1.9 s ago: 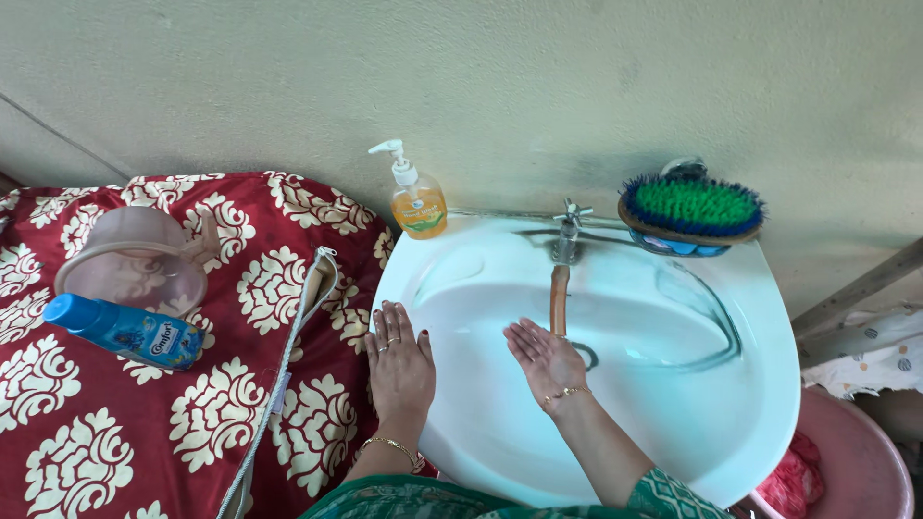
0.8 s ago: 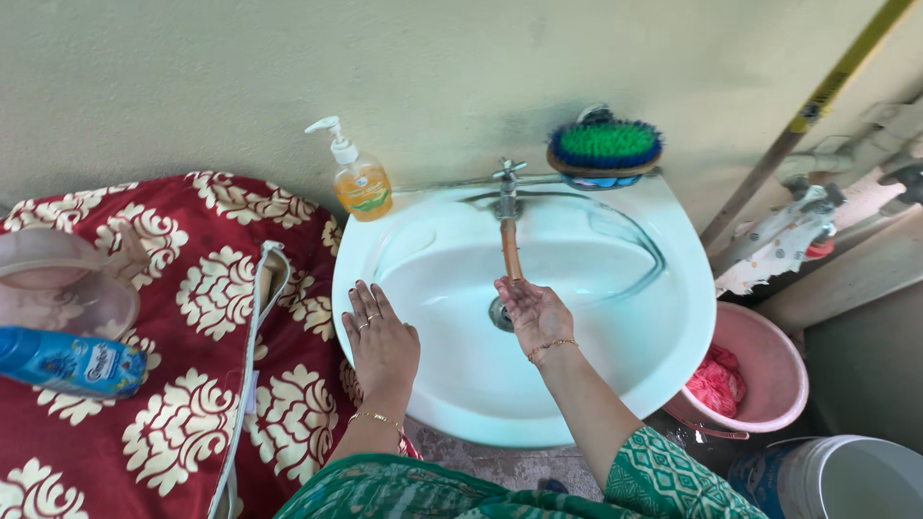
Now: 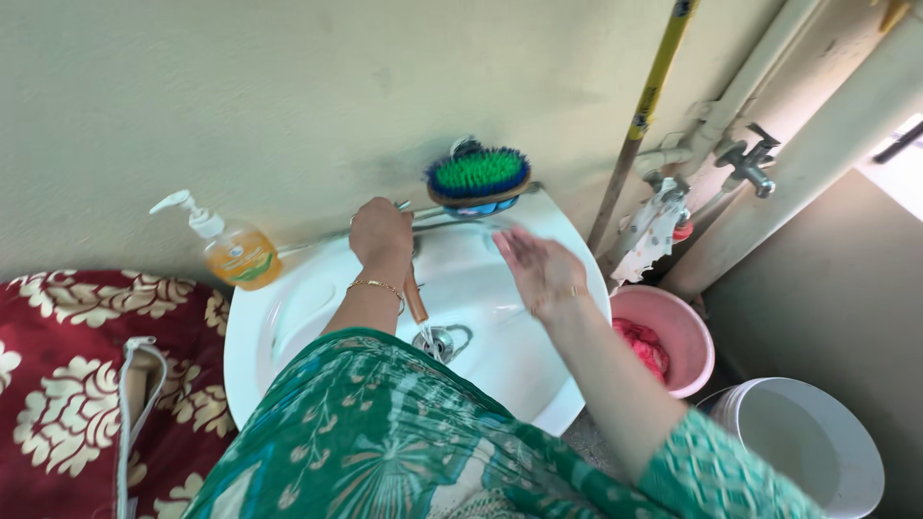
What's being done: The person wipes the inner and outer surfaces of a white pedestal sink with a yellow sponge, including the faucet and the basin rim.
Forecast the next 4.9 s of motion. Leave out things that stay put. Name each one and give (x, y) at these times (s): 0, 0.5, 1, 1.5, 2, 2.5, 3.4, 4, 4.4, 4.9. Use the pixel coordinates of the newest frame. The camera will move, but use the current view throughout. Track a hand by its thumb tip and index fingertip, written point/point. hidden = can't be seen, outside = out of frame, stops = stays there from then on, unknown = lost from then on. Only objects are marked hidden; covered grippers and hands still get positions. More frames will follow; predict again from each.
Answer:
yellow sponge cloth: hidden hidden (495, 183) (488, 180) (462, 190) (488, 161) (429, 348) (431, 351) (435, 351) (436, 343)
green and blue scrub brush: (477, 176) (471, 175) (570, 232) (521, 236) stops
left hand: (409, 216)/(394, 222) (395, 215)/(396, 219) (378, 233)/(376, 238) (455, 338)/(448, 357) (403, 203)/(387, 201) (385, 217)/(386, 210) (385, 343)/(413, 333) (382, 343)/(408, 339) (387, 353)/(417, 349) (392, 352)/(414, 348)
right hand: (534, 236)/(515, 231) (495, 204)/(484, 142) (591, 241)/(584, 229) (495, 190)/(495, 176) (475, 193)/(471, 186) (500, 160)/(496, 158) (443, 331)/(429, 333) (439, 366)/(421, 341) (451, 372)/(434, 348) (445, 341)/(436, 330)

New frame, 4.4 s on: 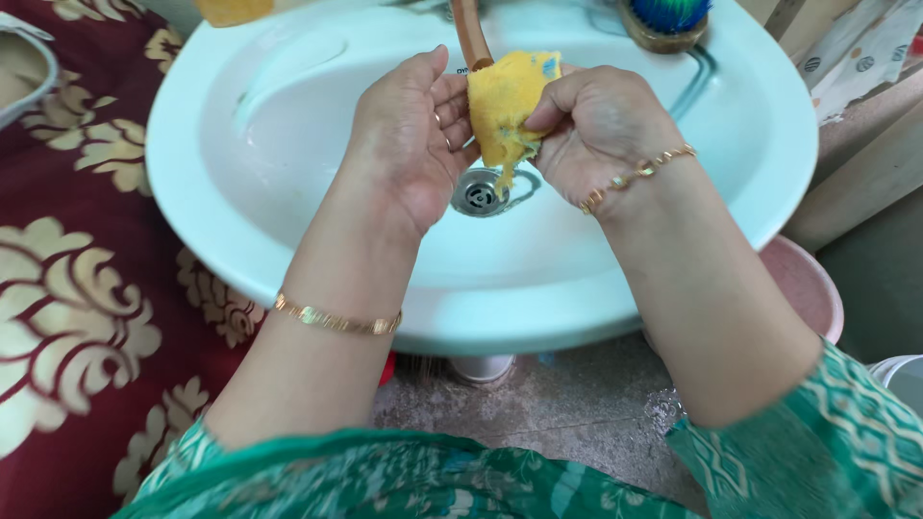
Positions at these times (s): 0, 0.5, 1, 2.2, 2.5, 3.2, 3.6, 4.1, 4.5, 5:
yellow sponge cloth: (509, 107) (501, 133) (507, 155) (425, 337) (652, 274) (721, 182) (784, 164) (689, 238) (713, 196) (742, 173)
left hand: (436, 51)/(485, 76) (439, 92)/(471, 117) (460, 111)/(469, 120) (383, 449)/(315, 365) (429, 382)/(377, 306) (625, 321)/(694, 250) (620, 319)/(688, 251) (624, 292)/(655, 182) (624, 283)/(639, 170) (642, 325)/(695, 233)
right hand: (542, 111)/(515, 74) (523, 108)/(508, 103) (528, 176)/(497, 124) (435, 437)/(380, 378) (631, 330)/(631, 275) (731, 209)/(763, 164) (802, 188)/(805, 147) (691, 273)/(696, 227) (720, 228)/(714, 192) (781, 200)/(744, 169)

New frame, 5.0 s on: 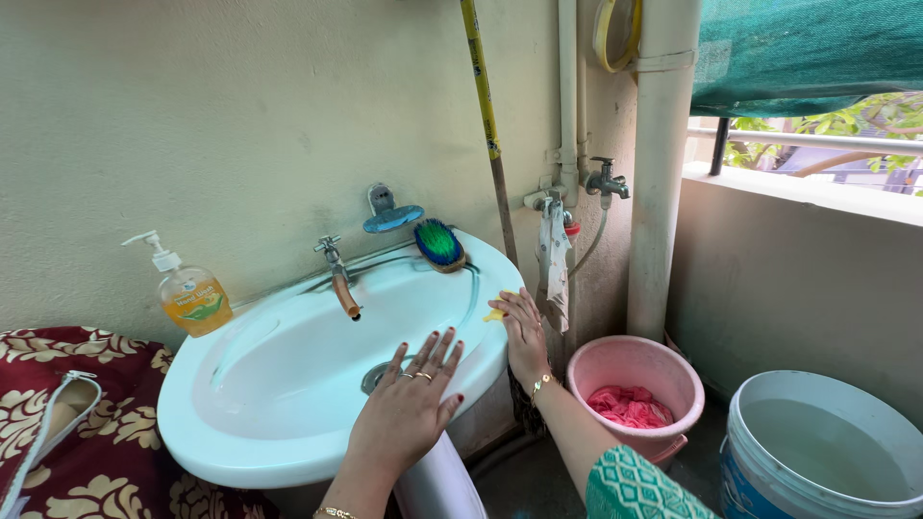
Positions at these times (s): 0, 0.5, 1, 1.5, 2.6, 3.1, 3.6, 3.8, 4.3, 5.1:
yellow sponge cloth: (500, 307) (495, 328) (491, 357) (480, 360) (366, 434) (360, 436) (439, 400) (433, 402) (467, 347) (505, 293)
left hand: (451, 393)/(453, 341) (482, 436)/(476, 361) (474, 422)/(473, 356) (458, 417)/(438, 342) (272, 399)/(211, 375) (272, 400)/(222, 378) (287, 432)/(244, 398) (317, 441)/(274, 401) (461, 408)/(424, 361) (487, 386)/(503, 344)
right hand: (511, 313)/(493, 305) (500, 343)/(495, 319) (484, 381)/(501, 345) (485, 376)/(492, 345) (368, 457)/(360, 420) (364, 448)/(366, 420) (430, 403)/(434, 388) (430, 416)/(428, 382) (473, 371)/(471, 334) (504, 311)/(509, 285)

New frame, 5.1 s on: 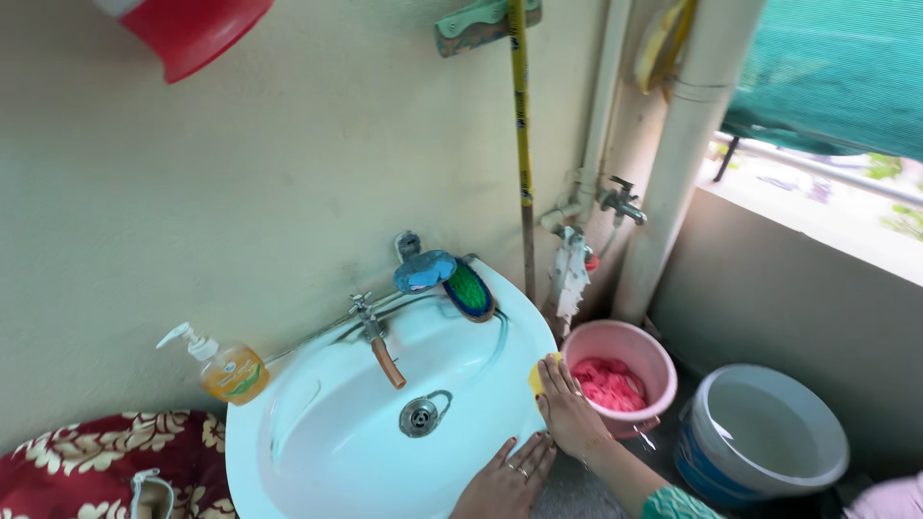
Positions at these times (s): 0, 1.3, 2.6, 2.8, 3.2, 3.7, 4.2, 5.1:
yellow sponge cloth: (541, 375) (512, 315) (505, 439) (503, 468) (567, 506) outside outside outside
left hand: (534, 490)/(547, 445) (529, 476)/(539, 432) (568, 460)/(524, 418) (572, 469)/(519, 426) outside/(559, 512) outside outside outside
right hand: (541, 396)/(544, 363) (514, 339)/(518, 305) (541, 461)/(528, 430) (539, 473)/(516, 452) outside/(547, 493) outside outside/(510, 516) outside

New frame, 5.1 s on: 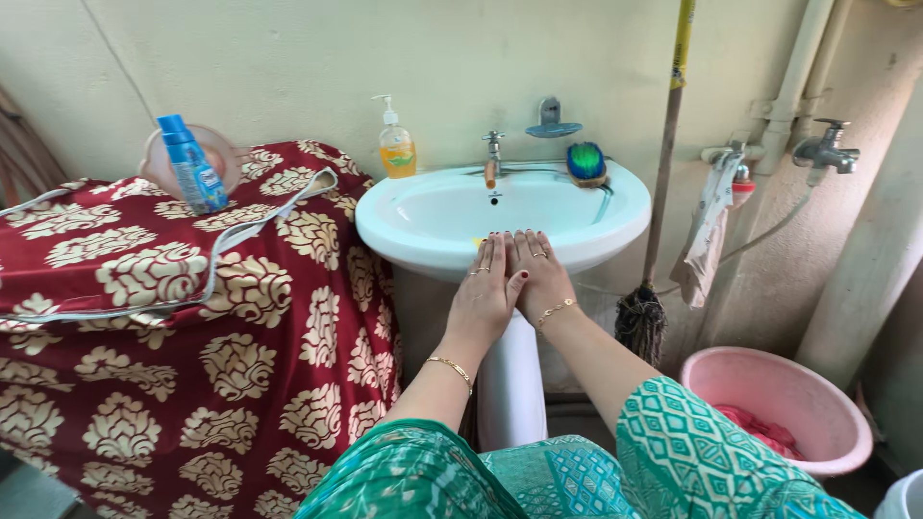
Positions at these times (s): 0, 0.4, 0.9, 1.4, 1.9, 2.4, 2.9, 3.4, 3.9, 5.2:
yellow sponge cloth: (485, 245) (513, 252) (457, 258) (541, 258) (523, 261) (459, 263) (548, 262) (514, 257) (457, 259) (431, 258)
left hand: (525, 272)/(499, 236) (513, 259)/(504, 234) (447, 264)/(452, 235) (526, 267)/(525, 238) (510, 265)/(510, 233) (458, 290)/(450, 238) (536, 294)/(533, 236) (509, 286)/(504, 240) (489, 280)/(450, 251) (472, 266)/(427, 244)
right hand: (509, 271)/(506, 234) (520, 260)/(522, 231) (477, 272)/(470, 237) (553, 268)/(542, 236) (531, 266)/(526, 230) (463, 289)/(461, 237) (545, 285)/(548, 234) (524, 275)/(523, 239) (506, 283)/(512, 232) (511, 278)/(518, 233)

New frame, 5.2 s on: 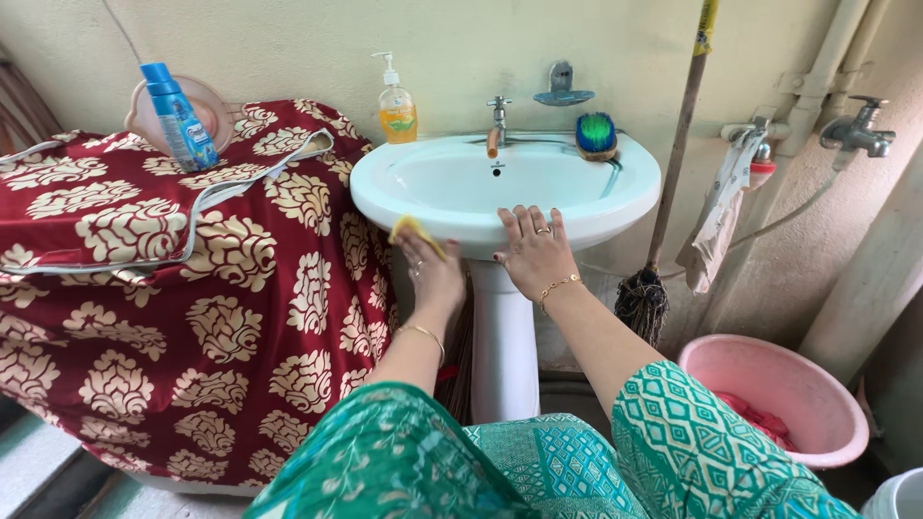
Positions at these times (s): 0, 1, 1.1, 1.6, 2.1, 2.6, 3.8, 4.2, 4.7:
yellow sponge cloth: (415, 234) (432, 216) (396, 214) (433, 198) (453, 217) (487, 238) (540, 217) (503, 221) (503, 226)
left hand: (458, 243)/(412, 218) (459, 203)/(424, 209) (423, 199)/(393, 213) (473, 214)/(430, 194) (494, 247)/(478, 202) (507, 298)/(512, 249) (425, 307)/(407, 246) (405, 324)/(382, 269) (379, 328)/(358, 275)
right hand: (497, 256)/(505, 209) (508, 242)/(508, 201) (507, 250)/(510, 205) (520, 267)/(500, 215) (521, 282)/(524, 224) (526, 278)/(526, 228) (518, 271)/(527, 222) (490, 276)/(490, 219) (500, 282)/(486, 222)

